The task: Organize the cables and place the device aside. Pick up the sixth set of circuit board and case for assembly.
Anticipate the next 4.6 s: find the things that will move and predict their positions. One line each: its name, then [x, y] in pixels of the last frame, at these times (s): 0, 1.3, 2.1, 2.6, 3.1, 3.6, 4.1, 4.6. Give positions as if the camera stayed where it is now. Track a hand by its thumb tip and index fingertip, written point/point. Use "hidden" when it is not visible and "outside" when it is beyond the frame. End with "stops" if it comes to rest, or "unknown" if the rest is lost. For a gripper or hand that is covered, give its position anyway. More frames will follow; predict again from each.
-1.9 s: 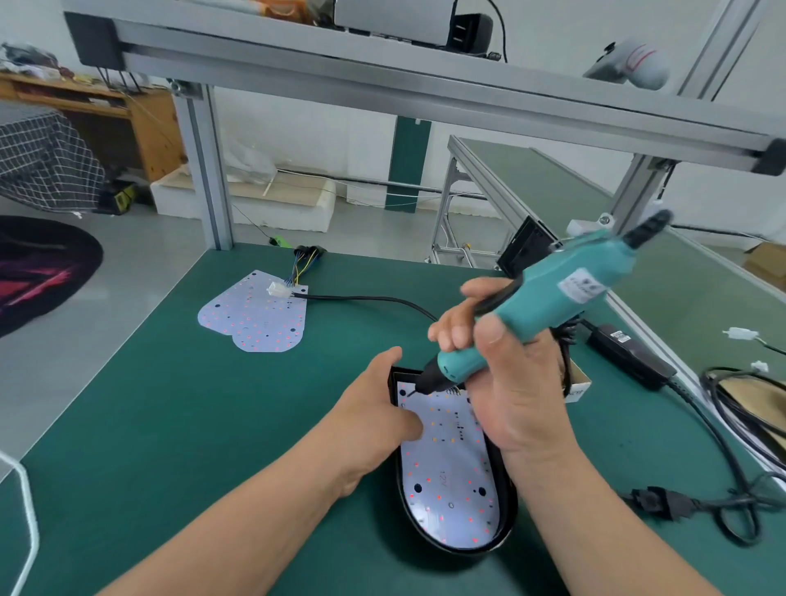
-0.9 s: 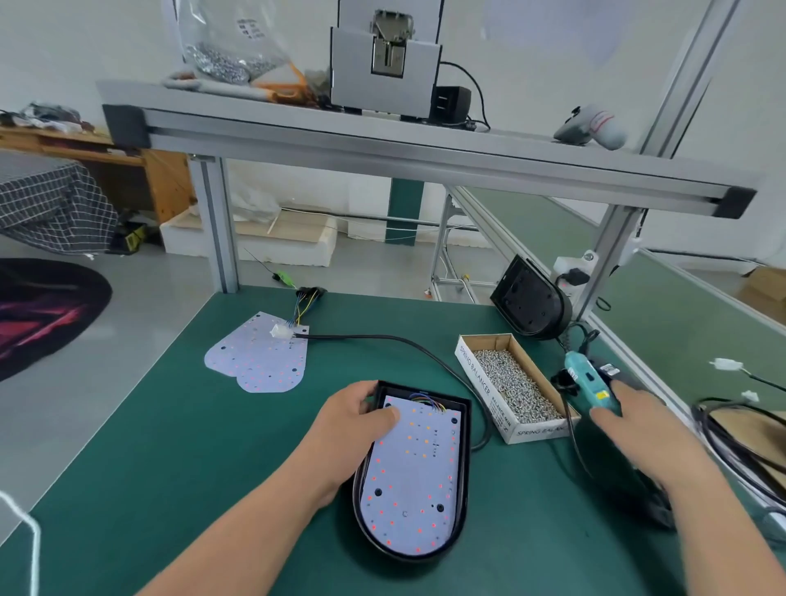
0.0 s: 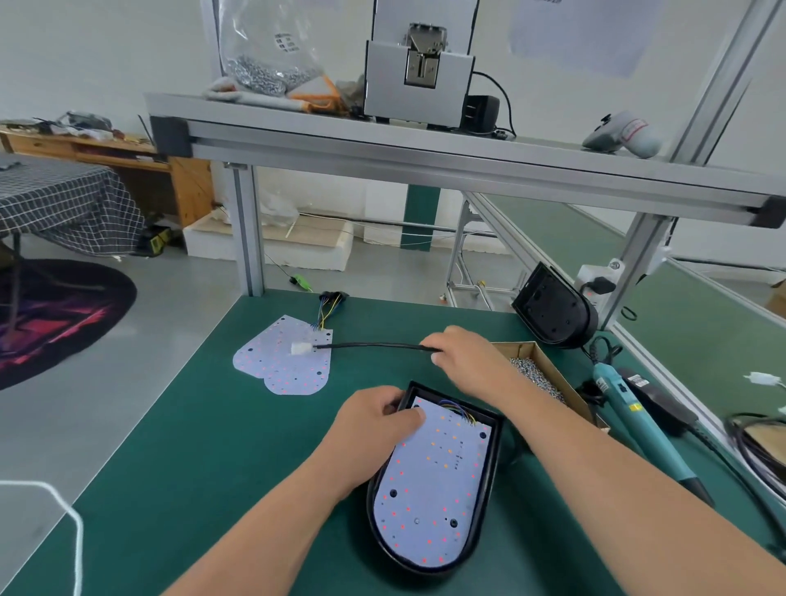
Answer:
assembled black LED lamp with cable: [434, 479] [575, 368] outside outside outside outside hidden hidden
left hand: [421, 411]/[393, 427] [409, 381]/[437, 400] [422, 398]/[442, 416] [418, 394]/[444, 417] [420, 393]/[444, 415] [428, 391]/[450, 414] [427, 386]/[446, 409] [368, 363]/[371, 371]
right hand: [439, 353]/[427, 352] [628, 367]/[612, 367] outside outside outside [579, 322]/[562, 308] [597, 330]/[585, 337] [570, 312]/[570, 318]

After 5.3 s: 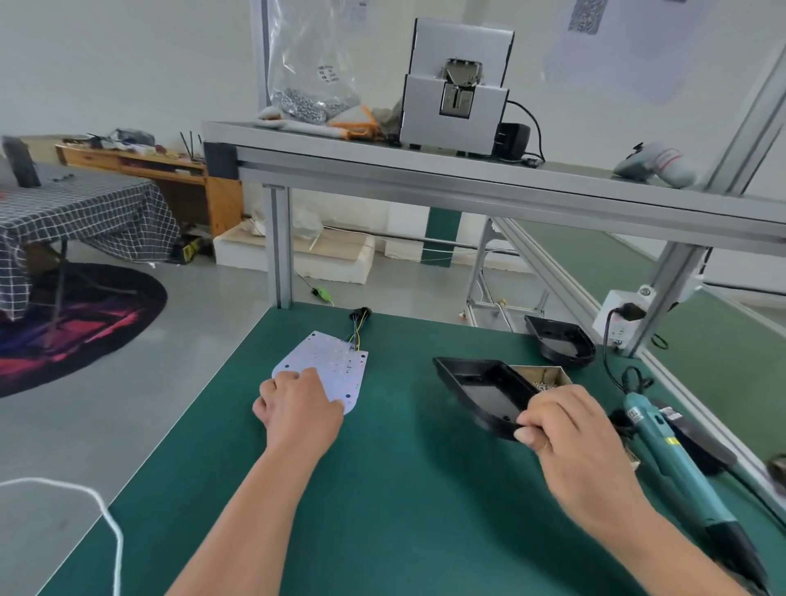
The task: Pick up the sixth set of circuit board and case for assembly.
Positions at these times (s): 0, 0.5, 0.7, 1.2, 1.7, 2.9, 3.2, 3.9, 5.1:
black plastic lamp case: [494, 394] [441, 480] [476, 520] [476, 520] [476, 520] [476, 520] [476, 520] [476, 520] [490, 522]
white LED circuit board with cable: [329, 371] [369, 365] [394, 374] [433, 439] [389, 349] [414, 371] [420, 367] [418, 374] [406, 355]
left hand: [330, 401]/[314, 398] [361, 394]/[354, 360] [373, 404]/[383, 367] [398, 439]/[427, 422] [372, 371]/[396, 371] [382, 380]/[394, 377] [385, 376]/[396, 382] [381, 385]/[407, 379] [395, 382]/[421, 374]
right hand: [521, 419]/[526, 423] [445, 540]/[452, 527] [499, 421]/[490, 423] [427, 355]/[417, 324] [430, 368]/[427, 378] [492, 359]/[493, 369] [522, 341]/[515, 344] [509, 370]/[500, 375] [490, 414]/[491, 417]

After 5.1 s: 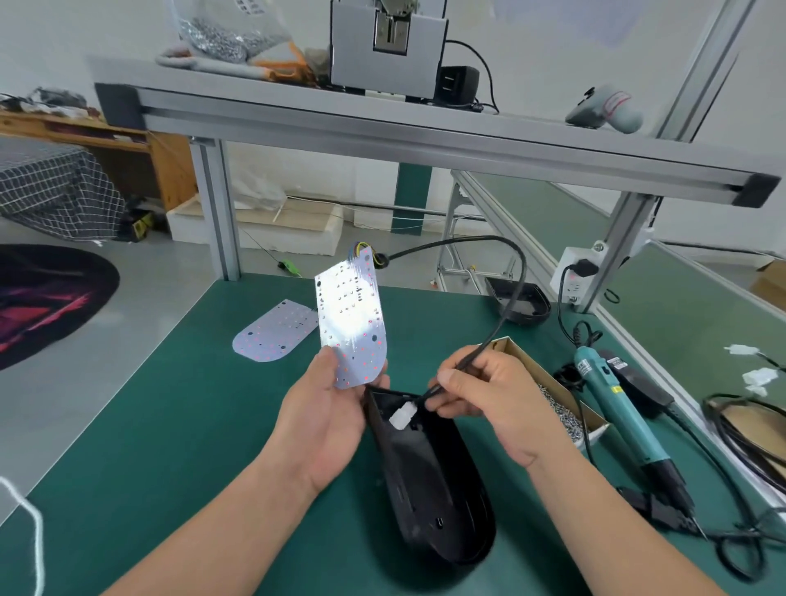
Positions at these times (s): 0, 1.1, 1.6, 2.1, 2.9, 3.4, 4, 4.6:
black plastic lamp case: [430, 479] [431, 487] [430, 481] [433, 473] [443, 446] [467, 461] [472, 464] [455, 457]
white LED circuit board with cable: [351, 320] [363, 323] [376, 323] [390, 336] [329, 332] [313, 314] [413, 375] [419, 372]
left hand: [340, 348]/[369, 338] [344, 348]/[372, 341] [354, 344]/[386, 347] [367, 363]/[415, 389] [302, 332]/[316, 327] [290, 329]/[295, 330] [393, 402]/[397, 409] [402, 387]/[416, 401]
right hand: [437, 374]/[437, 377] [401, 426]/[404, 418] [404, 407]/[415, 387] [406, 397]/[424, 374] [454, 388]/[450, 380] [440, 393]/[437, 375] [450, 359]/[441, 362] [456, 339]/[442, 369]

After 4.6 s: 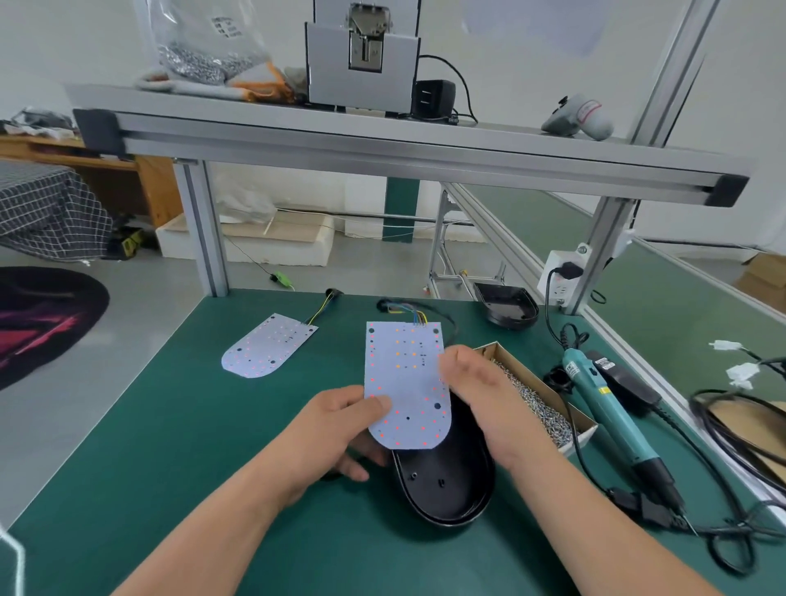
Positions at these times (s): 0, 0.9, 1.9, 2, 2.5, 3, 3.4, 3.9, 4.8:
black plastic lamp case: [445, 467] [462, 417] [448, 422] [467, 413] [443, 442] [378, 417] [384, 399] stops
white LED circuit board with cable: [407, 383] [474, 358] [468, 359] [483, 354] [462, 373] [442, 385] [436, 407] [452, 427] [437, 450]
left hand: [390, 400]/[405, 412] [308, 343]/[307, 364] [352, 375]/[345, 382] [347, 369]/[338, 383] [377, 413]/[392, 419] [344, 377]/[367, 375] [329, 372]/[333, 377] [321, 370]/[322, 379] [366, 367]/[377, 354]
right hand: [442, 349]/[430, 379] [478, 352]/[466, 356] [472, 351]/[451, 351] [483, 350]/[459, 348] [470, 353]/[465, 362] [452, 365]/[446, 369] [451, 394]/[424, 348] [440, 355]/[434, 310] [380, 361]/[378, 363]

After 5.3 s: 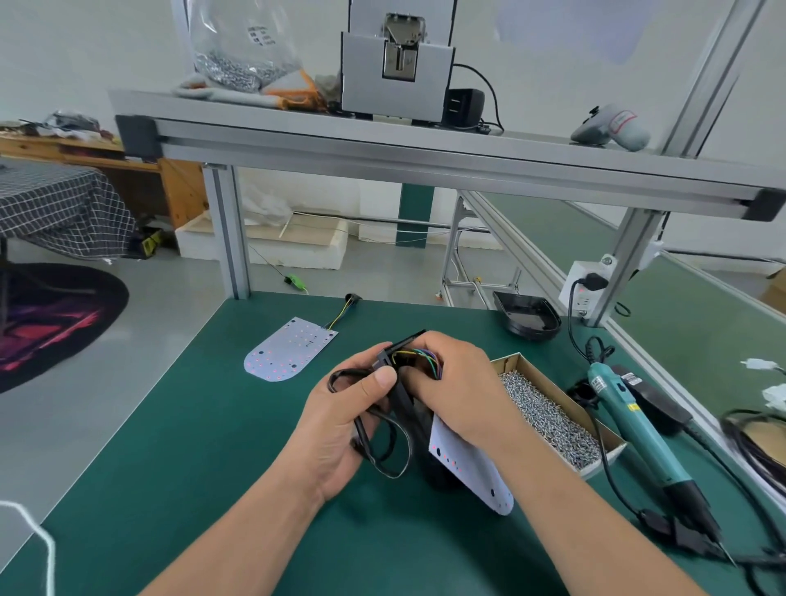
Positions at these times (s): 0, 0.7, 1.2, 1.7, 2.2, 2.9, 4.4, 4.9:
black plastic lamp case: [415, 406] [412, 404] [406, 386] [425, 392] [430, 398] [472, 374] [433, 394] [435, 403]
white LED circuit board with cable: [470, 465] [463, 465] [455, 450] [461, 459] [460, 469] [463, 416] [430, 396] [434, 406]
left hand: [386, 378]/[388, 358] [392, 377]/[390, 347] [362, 363]/[383, 356] [387, 398]/[396, 375] [379, 372]/[376, 365] [370, 394]/[390, 383] [393, 378]/[393, 388] [412, 400]/[384, 342]
right hand: [403, 368]/[396, 357] [401, 363]/[396, 360] [438, 346]/[420, 344] [447, 354]/[446, 379] [428, 398]/[421, 359] [468, 360]/[470, 346] [425, 372]/[447, 339] [441, 366]/[445, 348]

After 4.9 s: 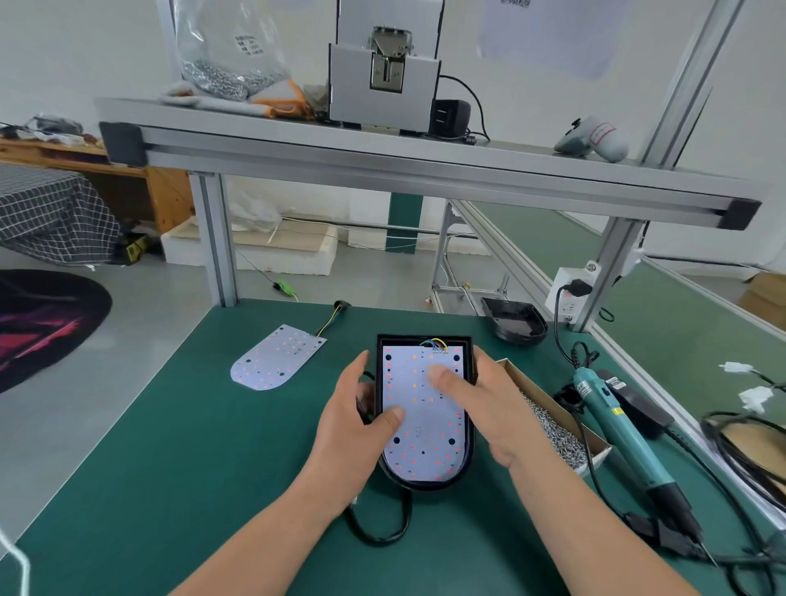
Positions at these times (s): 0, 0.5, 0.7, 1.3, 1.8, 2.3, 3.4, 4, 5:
black plastic lamp case: [424, 410] [419, 426] [418, 433] [414, 438] [407, 436] [412, 437] [435, 414] [378, 488] [415, 475]
white LED circuit board with cable: [422, 413] [419, 428] [418, 435] [412, 441] [406, 439] [410, 439] [432, 418] [378, 490] [415, 479]
left hand: [401, 408]/[373, 350] [394, 389]/[387, 372] [391, 393]/[388, 378] [386, 381]/[389, 375] [384, 381]/[381, 380] [386, 382]/[377, 383] [342, 395]/[316, 397] [324, 393]/[303, 421] [396, 434]/[384, 399]
right hand: [430, 374]/[434, 355] [429, 372]/[424, 361] [454, 343]/[425, 349] [431, 384]/[454, 382] [426, 375]/[423, 342] [416, 388]/[433, 375] [443, 381]/[444, 368] [385, 431]/[379, 411] [419, 413]/[426, 399]

